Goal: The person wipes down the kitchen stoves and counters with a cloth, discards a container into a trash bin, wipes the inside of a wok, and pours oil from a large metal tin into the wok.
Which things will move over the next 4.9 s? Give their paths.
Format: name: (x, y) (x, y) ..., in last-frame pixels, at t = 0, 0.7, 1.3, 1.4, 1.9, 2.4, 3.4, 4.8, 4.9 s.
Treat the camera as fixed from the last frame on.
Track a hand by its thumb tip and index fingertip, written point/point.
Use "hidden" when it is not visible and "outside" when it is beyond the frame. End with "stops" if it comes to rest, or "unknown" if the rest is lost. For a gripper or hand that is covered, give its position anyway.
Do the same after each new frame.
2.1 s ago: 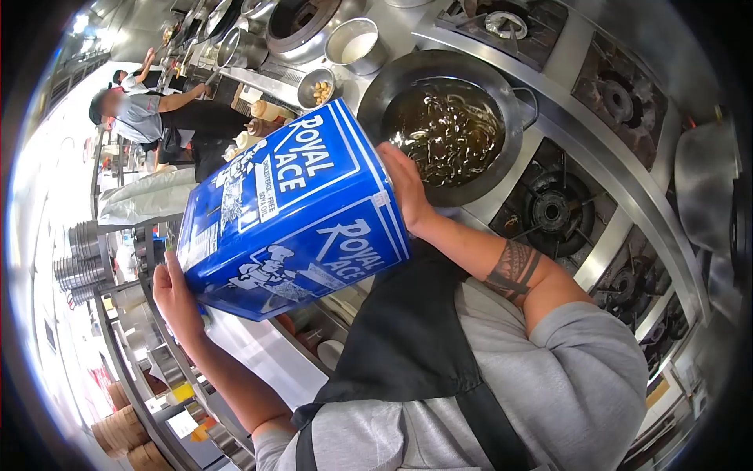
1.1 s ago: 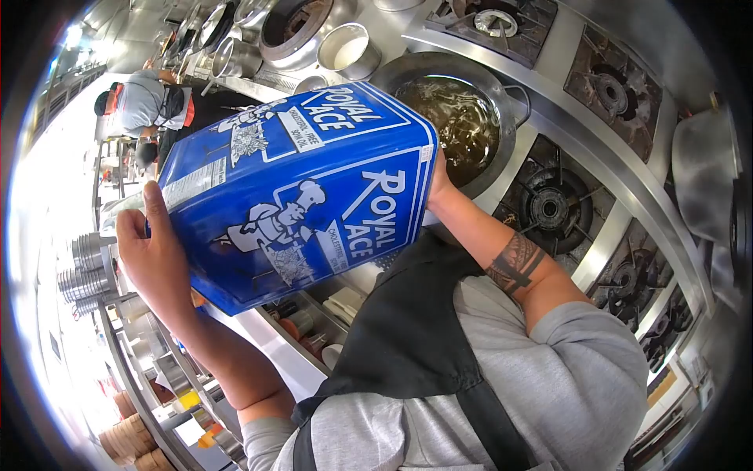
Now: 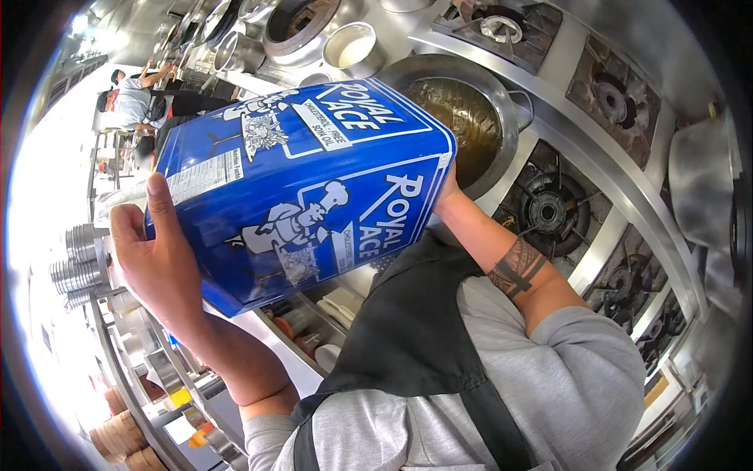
large blue metal oil tin: (300, 191) (333, 214) (352, 293) (366, 282) (384, 262) (375, 257) stops
light blue cloth: hidden hidden (379, 370) (379, 370) (379, 370) (378, 360) (376, 293) (358, 263) (358, 263)
left hand: (156, 174)/(146, 235) (280, 298)/(296, 297) (341, 355)/(347, 358) (357, 370)/(364, 372) (377, 385)/(381, 384) (378, 365)/(368, 373) (344, 330)/(345, 323) (365, 336)/(367, 338) (346, 329)/(349, 330)
right hand: (430, 133)/(405, 132) (267, 245)/(278, 238) (314, 327)/(320, 321) (331, 309)/(335, 305) (364, 287)/(365, 277) (389, 331)/(392, 325) (363, 294)/(360, 291) (454, 315)/(459, 315) (432, 320)/(437, 317)

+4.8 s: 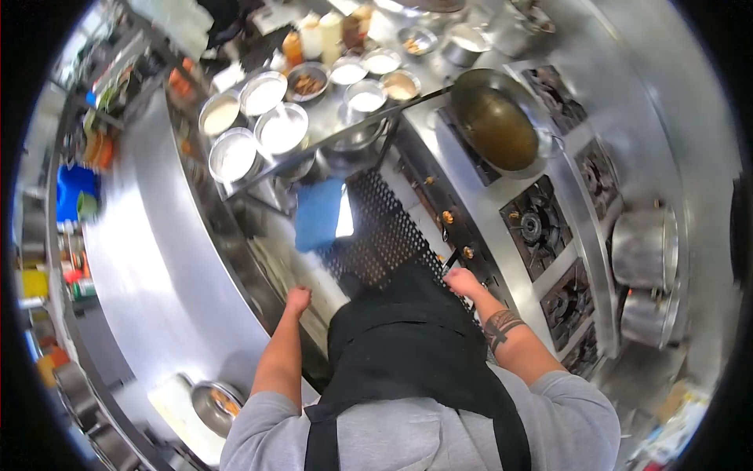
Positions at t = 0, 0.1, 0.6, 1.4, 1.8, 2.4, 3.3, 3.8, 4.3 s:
left hand: (314, 291)/(314, 296) (303, 272)/(304, 275) (368, 334)/(358, 330) (433, 316)/(430, 311) (462, 302)/(459, 303) (480, 370)/(479, 366) (545, 424)/(539, 418) (558, 425)/(554, 424) outside
right hand: (445, 282)/(448, 284) (432, 277)/(433, 279) (490, 324)/(488, 322) (483, 390)/(482, 387) (462, 422)/(460, 419) (468, 452)/(464, 450) outside/(494, 470) (529, 458)/(527, 455) (551, 447)/(549, 444)

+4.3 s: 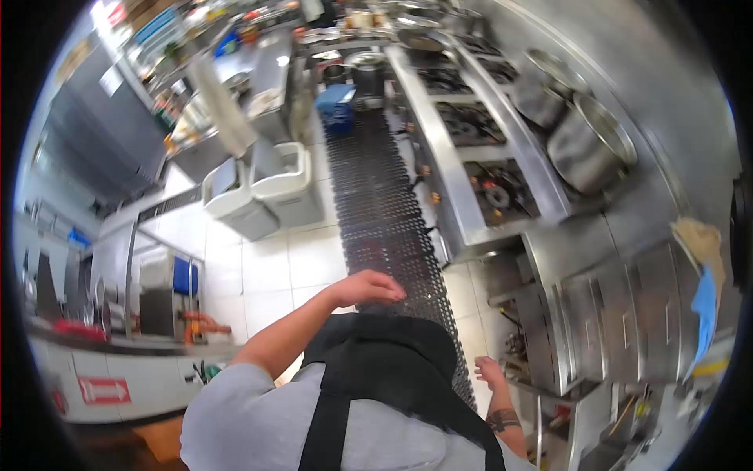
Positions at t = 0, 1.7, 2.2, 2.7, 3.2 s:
left hand: (391, 297)/(398, 297) (156, 164)/(154, 168) (195, 147)/(196, 149) (214, 115)/(215, 117) (184, 144)/(184, 147)
right hand: (474, 361)/(472, 361) (177, 96)/(175, 91) (173, 93)/(171, 99) (175, 91)/(178, 92) (176, 95)/(178, 91)

